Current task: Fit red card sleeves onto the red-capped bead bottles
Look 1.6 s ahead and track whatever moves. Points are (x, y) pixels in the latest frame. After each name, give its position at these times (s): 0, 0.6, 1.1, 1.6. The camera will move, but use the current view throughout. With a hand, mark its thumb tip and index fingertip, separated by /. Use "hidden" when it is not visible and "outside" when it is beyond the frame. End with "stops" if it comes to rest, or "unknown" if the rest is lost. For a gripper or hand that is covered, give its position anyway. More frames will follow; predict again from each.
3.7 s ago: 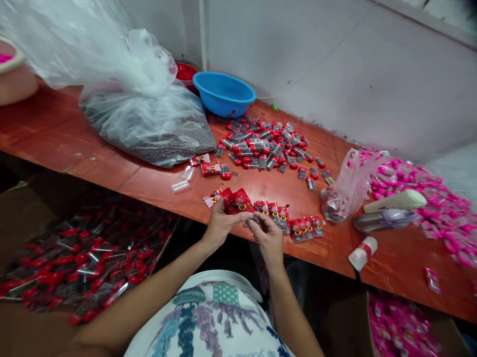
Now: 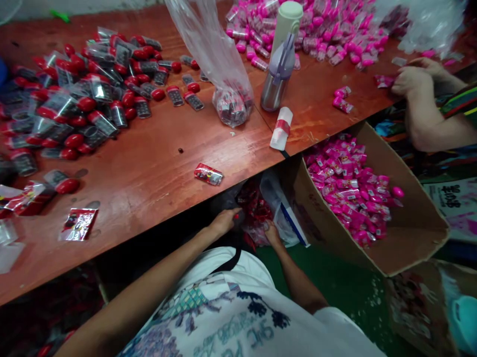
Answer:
red sleeved packet: (209, 175) (209, 175) (209, 175) (226, 193)
small red piece: (236, 216) (221, 221) (229, 214) (215, 225)
thin clear plastic bag: (253, 223) (249, 208) (248, 218) hidden
left hand: (232, 222)/(243, 210) (221, 224)/(229, 215) (230, 217)/(235, 210) (224, 224)/(228, 220)
right hand: (261, 225)/(261, 219) (247, 231)/(249, 228) (244, 215)/(241, 210) (227, 204)/(221, 193)

